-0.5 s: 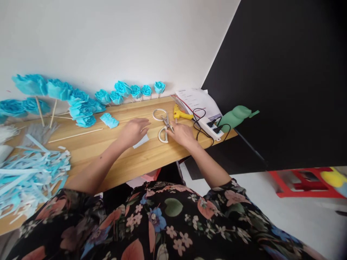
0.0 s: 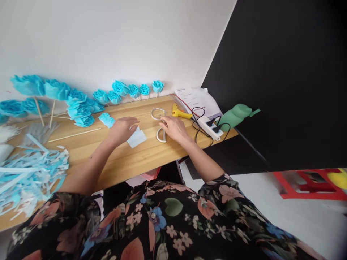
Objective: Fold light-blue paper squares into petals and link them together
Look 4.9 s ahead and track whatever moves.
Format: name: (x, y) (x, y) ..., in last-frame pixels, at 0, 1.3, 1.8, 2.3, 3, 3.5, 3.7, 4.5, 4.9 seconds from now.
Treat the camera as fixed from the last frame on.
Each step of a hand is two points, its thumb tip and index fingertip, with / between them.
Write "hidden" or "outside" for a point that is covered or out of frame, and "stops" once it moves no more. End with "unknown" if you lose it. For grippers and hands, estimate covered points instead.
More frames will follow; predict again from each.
light-blue paper square: (136, 134) (118, 125) (118, 124) (118, 124) (122, 123) (120, 122) (115, 121) (118, 122) (119, 123)
left hand: (137, 125)/(140, 123) (118, 124)/(118, 127) (118, 123)/(118, 126) (121, 124)/(122, 126) (121, 126)/(117, 116) (118, 123)/(121, 129) (114, 123)/(116, 126) (118, 124)/(119, 132) (120, 125)/(121, 130)
right hand: (161, 124)/(160, 121) (125, 114)/(123, 112) (126, 125)/(126, 124) (127, 123)/(129, 124) (125, 128)/(122, 114) (125, 126)/(122, 113) (128, 125)/(118, 113) (123, 130)/(121, 131) (124, 126)/(126, 127)

